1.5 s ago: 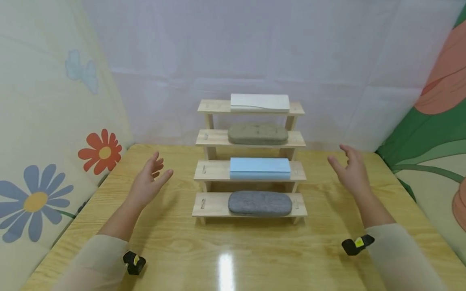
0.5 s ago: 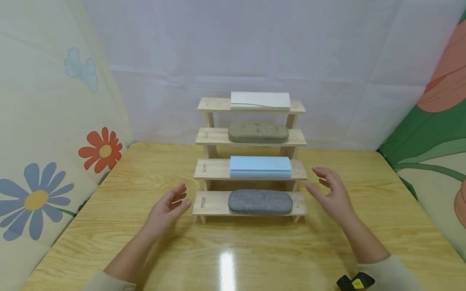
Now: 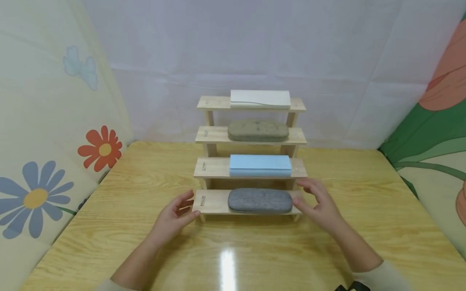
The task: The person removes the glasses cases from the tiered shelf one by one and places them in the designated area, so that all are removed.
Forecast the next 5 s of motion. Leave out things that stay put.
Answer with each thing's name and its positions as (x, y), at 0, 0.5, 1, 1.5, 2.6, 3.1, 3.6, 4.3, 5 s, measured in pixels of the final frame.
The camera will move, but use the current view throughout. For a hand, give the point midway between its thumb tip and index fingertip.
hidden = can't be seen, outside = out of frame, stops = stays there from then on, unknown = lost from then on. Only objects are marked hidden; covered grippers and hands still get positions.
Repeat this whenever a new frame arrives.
gray oval glasses case: (260, 200) (260, 200) (260, 200) (260, 200) (272, 194) (292, 183) (316, 173) (343, 167) (352, 174)
right hand: (279, 190) (265, 200) (254, 201) (249, 202) (263, 196) (283, 186) (305, 175) (332, 170) (341, 176)

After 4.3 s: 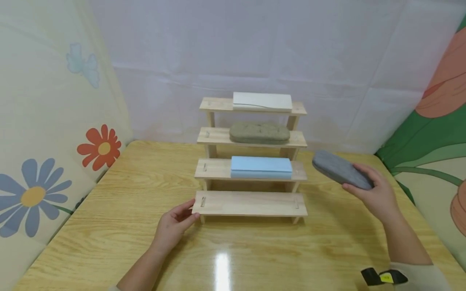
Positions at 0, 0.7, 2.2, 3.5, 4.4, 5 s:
gray oval glasses case: (342, 171) (351, 177) (354, 186) (353, 178) stops
right hand: (331, 172) (339, 179) (342, 187) (348, 182) (352, 176) (344, 168)

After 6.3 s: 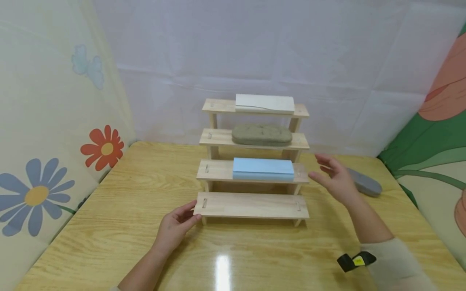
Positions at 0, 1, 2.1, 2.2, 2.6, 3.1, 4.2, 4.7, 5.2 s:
light blue glasses case: (263, 169) (263, 169) (263, 169) (263, 169) (263, 169) (269, 167) (293, 167) (306, 167) (320, 168)
right hand: (296, 164) (266, 166) (252, 169) (252, 169) (252, 169) (258, 167) (282, 167) (295, 168) (308, 169)

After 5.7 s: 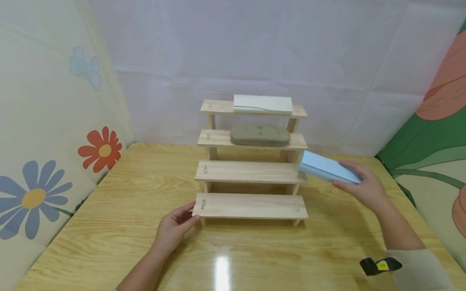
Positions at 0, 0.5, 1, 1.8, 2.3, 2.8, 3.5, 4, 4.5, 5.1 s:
light blue glasses case: (330, 170) (345, 172) (354, 178) (354, 187) (352, 190) (351, 190) (351, 191) (353, 192) (353, 190) (351, 184)
right hand: (319, 169) (334, 172) (341, 179) (341, 187) (337, 189) (336, 191) (336, 193) (348, 196) (349, 191) (348, 184)

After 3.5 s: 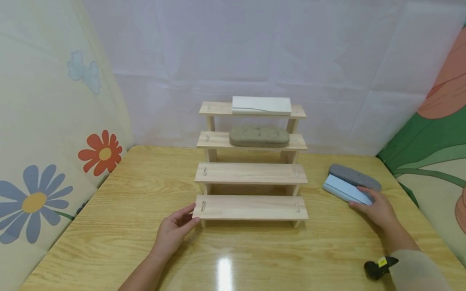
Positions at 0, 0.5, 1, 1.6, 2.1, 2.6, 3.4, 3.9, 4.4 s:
light blue glasses case: (351, 192) (353, 192) (354, 190) (351, 183) (350, 181) stops
right hand: (337, 193) (349, 196) (350, 191) (348, 184) (348, 180) (347, 178) (329, 157) (314, 144) (294, 138)

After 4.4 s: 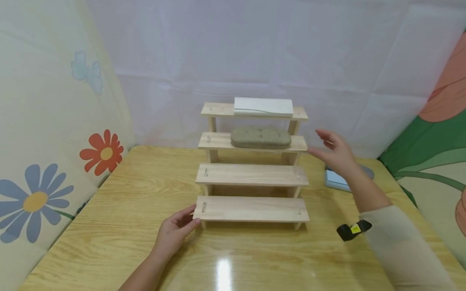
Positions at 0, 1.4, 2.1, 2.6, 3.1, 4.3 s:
olive oval glasses case: (261, 137) (260, 137) (261, 138) (264, 137) (274, 139) (318, 145)
right hand: (296, 139) (253, 136) (250, 136) (253, 137) (264, 138) (307, 144)

